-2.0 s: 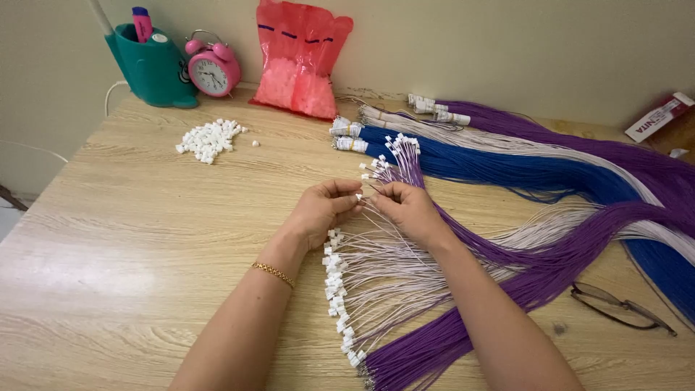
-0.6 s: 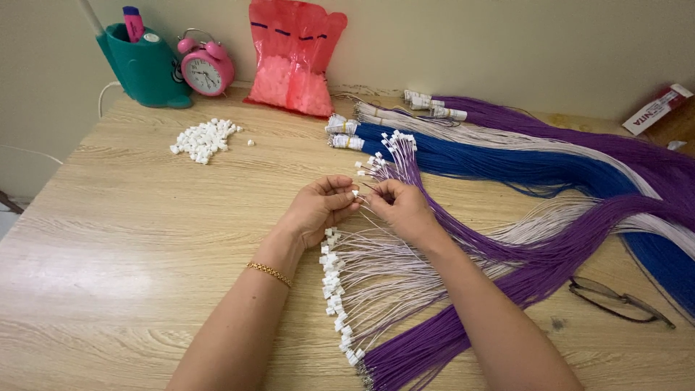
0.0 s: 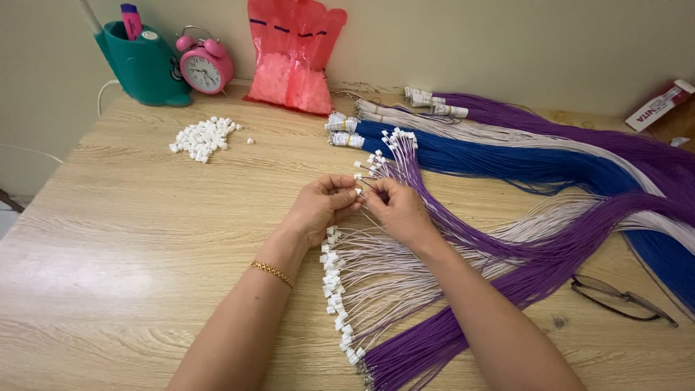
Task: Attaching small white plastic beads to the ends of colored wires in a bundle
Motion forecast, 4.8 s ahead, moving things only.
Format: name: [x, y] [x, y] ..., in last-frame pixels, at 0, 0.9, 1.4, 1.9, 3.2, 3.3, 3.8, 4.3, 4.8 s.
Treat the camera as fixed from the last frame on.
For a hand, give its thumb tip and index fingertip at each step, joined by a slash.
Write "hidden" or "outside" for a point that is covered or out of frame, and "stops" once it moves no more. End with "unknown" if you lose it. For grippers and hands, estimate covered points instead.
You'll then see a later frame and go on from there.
white wire with white connector: [358, 192] [360, 191] [344, 187] [352, 190] [359, 189] [359, 190] [348, 197] [348, 196] [344, 185]
right hand: [366, 201]/[366, 200] [369, 203]/[368, 193] [371, 186]/[366, 182] [367, 190]/[365, 184] [367, 201]/[367, 200] [367, 198]/[369, 197] [362, 196]/[354, 191] [366, 210]/[366, 209] [370, 202]/[367, 201]

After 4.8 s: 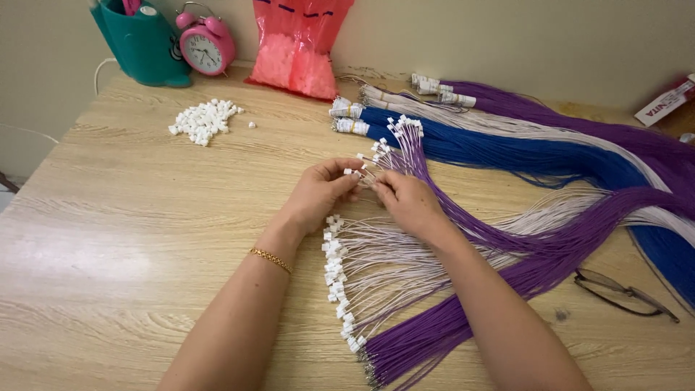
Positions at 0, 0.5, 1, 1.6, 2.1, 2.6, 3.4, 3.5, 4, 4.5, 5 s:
white wire with white connector: [349, 172] [344, 169] [340, 169] [339, 171] [343, 173] [355, 171] [352, 190] [353, 188] [355, 187] [365, 175] [360, 175]
left hand: [359, 177]/[360, 164] [350, 177]/[356, 163] [346, 180]/[352, 166] [346, 176]/[351, 165] [350, 181]/[355, 167] [352, 187]/[352, 163] [266, 131]/[267, 116] [245, 130]/[245, 116] [279, 132]/[278, 126] [355, 169]/[356, 162] [348, 167]/[354, 162]
right hand: [375, 190]/[371, 189] [371, 206]/[375, 203] [375, 206]/[384, 207] [377, 199]/[372, 179] [362, 199]/[360, 191] [378, 168]/[377, 175] [363, 190]/[364, 189] [361, 188]/[364, 187] [365, 191]/[365, 185] [370, 174]/[374, 171] [367, 177]/[371, 174]

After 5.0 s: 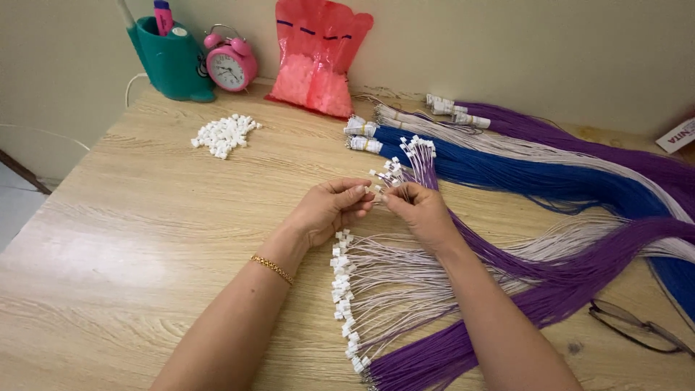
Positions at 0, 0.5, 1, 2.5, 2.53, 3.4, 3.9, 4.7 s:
purple wire with white connector: hidden hidden hidden [381, 337] [381, 337] [387, 344] [392, 337] [390, 282]
left hand: [363, 187]/[369, 182] [366, 191]/[372, 184] [370, 193]/[371, 188] [372, 194]/[374, 192] [372, 194]/[373, 192] [371, 193]/[369, 183] [374, 195]/[375, 184] [377, 199]/[376, 190]
right hand: [381, 197]/[385, 194] [382, 200]/[385, 198] [378, 209]/[382, 205] [381, 209]/[378, 207] [380, 208]/[378, 207] [400, 354]/[408, 353] [407, 332]/[415, 328] [418, 287]/[414, 289]

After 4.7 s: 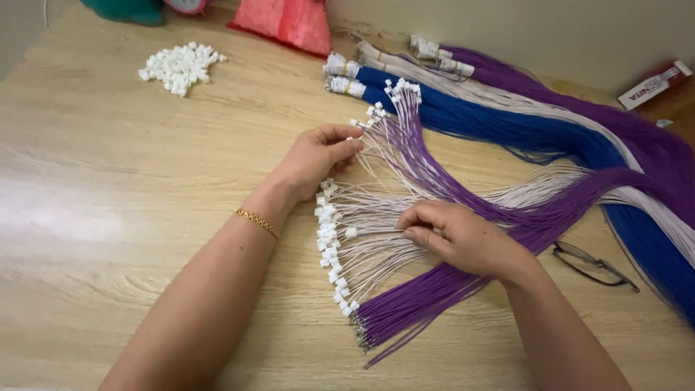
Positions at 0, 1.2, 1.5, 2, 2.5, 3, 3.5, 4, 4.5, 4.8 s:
white wire with white connector: [351, 139] [351, 141] [352, 140] [351, 142] [349, 143] [352, 144] [362, 147] stops
purple wire with white connector: [375, 230] [379, 232] [384, 219] [380, 172] [368, 149] [365, 156] [370, 152] stops
right hand: [407, 233]/[402, 235] [402, 247]/[394, 238] [405, 224]/[398, 226] [397, 194]/[389, 185] [378, 151]/[370, 153] [368, 170]/[366, 167] [372, 161]/[373, 159] [386, 145]/[380, 142] [377, 159]/[376, 155] [378, 159]/[378, 156]

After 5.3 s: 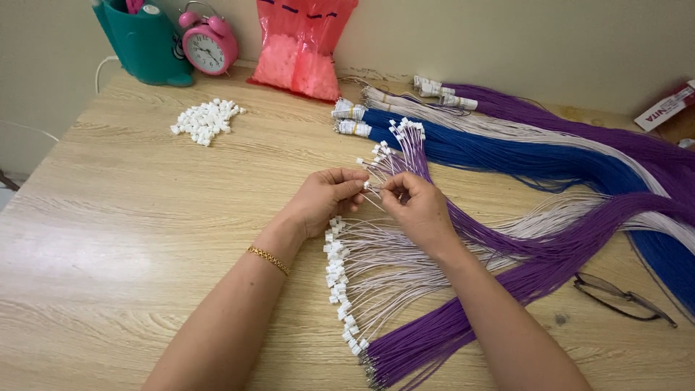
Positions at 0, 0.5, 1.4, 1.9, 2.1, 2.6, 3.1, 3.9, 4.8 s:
purple wire with white connector: [378, 188] [377, 188] [387, 172] hidden hidden hidden hidden hidden hidden
purple wire: hidden hidden hidden hidden [383, 339] [383, 319] [387, 211] [370, 198] [378, 182]
left hand: [363, 184]/[366, 178] [364, 183]/[365, 177] [361, 184]/[364, 179] [358, 186]/[362, 178] [360, 186]/[363, 179] [358, 185]/[363, 178] [360, 185]/[363, 180] [354, 174]/[368, 171] [361, 169]/[369, 178]
right hand: [382, 196]/[382, 193] [383, 196]/[384, 193] [397, 183]/[395, 176] [401, 359]/[403, 336] [397, 359]/[400, 330] [397, 318]/[408, 314] [400, 212]/[397, 225] [380, 206]/[373, 209] [380, 187]/[381, 195]

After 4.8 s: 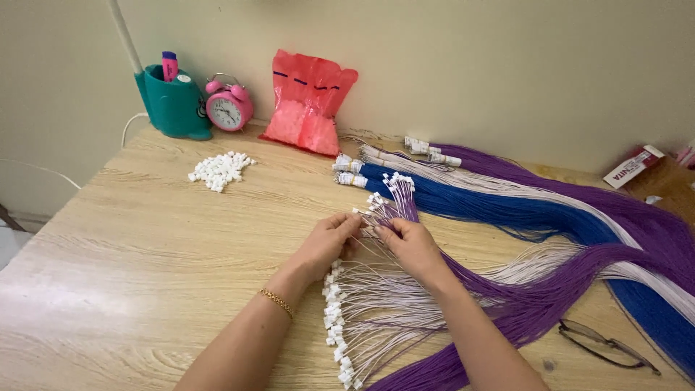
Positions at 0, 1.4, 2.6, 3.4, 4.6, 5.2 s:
left hand: [360, 215]/[366, 224] [355, 225]/[363, 216] [360, 233]/[363, 223] stops

